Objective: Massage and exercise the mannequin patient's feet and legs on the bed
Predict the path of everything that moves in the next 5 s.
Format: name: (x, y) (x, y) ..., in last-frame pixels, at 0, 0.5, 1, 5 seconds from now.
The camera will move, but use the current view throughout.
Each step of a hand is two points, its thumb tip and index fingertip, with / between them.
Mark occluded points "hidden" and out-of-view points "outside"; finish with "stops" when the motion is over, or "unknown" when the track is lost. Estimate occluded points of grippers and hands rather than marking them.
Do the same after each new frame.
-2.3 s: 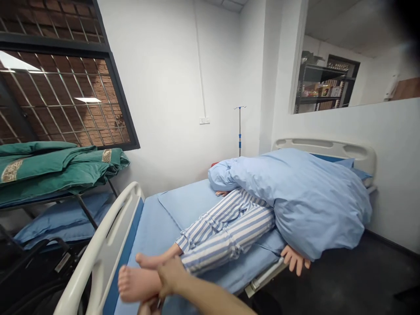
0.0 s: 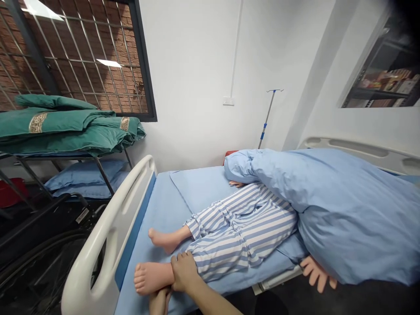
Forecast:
mannequin's left leg in striped pajamas: (220, 253) (227, 240) (296, 192) (228, 255)
left hand: (173, 280)/(173, 272) (170, 269)/(164, 258) (270, 167)/(250, 131) unknown
right hand: (173, 289)/(174, 262) (171, 272)/(173, 249) (259, 155)/(245, 146) (197, 278)/(192, 258)

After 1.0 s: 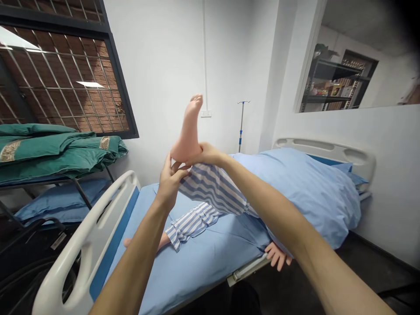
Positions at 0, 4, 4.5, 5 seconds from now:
mannequin's left leg in striped pajamas: (213, 186) (199, 251) stops
right hand: (187, 163)/(185, 157) (169, 276)/(165, 259) (168, 278)/(165, 259) (163, 273)/(164, 258)

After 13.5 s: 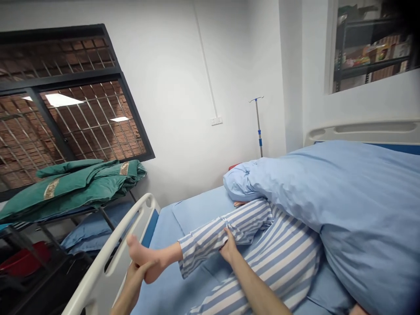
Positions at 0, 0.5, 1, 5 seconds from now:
mannequin's left leg in striped pajamas: (253, 284) (253, 284) (253, 284) (213, 280)
mannequin's right leg in striped pajamas: (210, 238) (223, 253) (255, 287) (255, 287)
right hand: (223, 229)/(219, 229) (250, 297)/(247, 294) outside (263, 270)/(246, 263)

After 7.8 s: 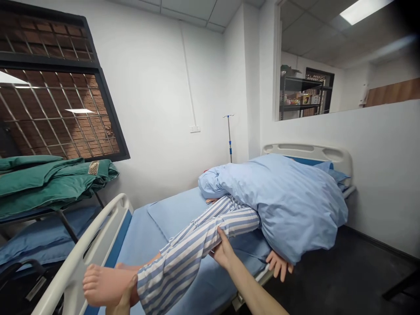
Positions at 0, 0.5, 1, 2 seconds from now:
mannequin's left leg in striped pajamas: (190, 251) (191, 244) (195, 236) (191, 260)
right hand: (217, 227)/(212, 230) (213, 226)/(211, 227) (212, 216)/(212, 215) (213, 243)/(204, 245)

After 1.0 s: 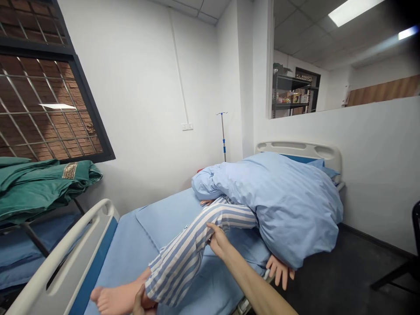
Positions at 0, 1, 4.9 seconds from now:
mannequin's left leg in striped pajamas: (189, 249) (186, 279) (196, 292)
left hand: (146, 284)/(151, 278) outside/(74, 306) outside
right hand: (208, 225)/(208, 223) (209, 255)/(199, 256) outside

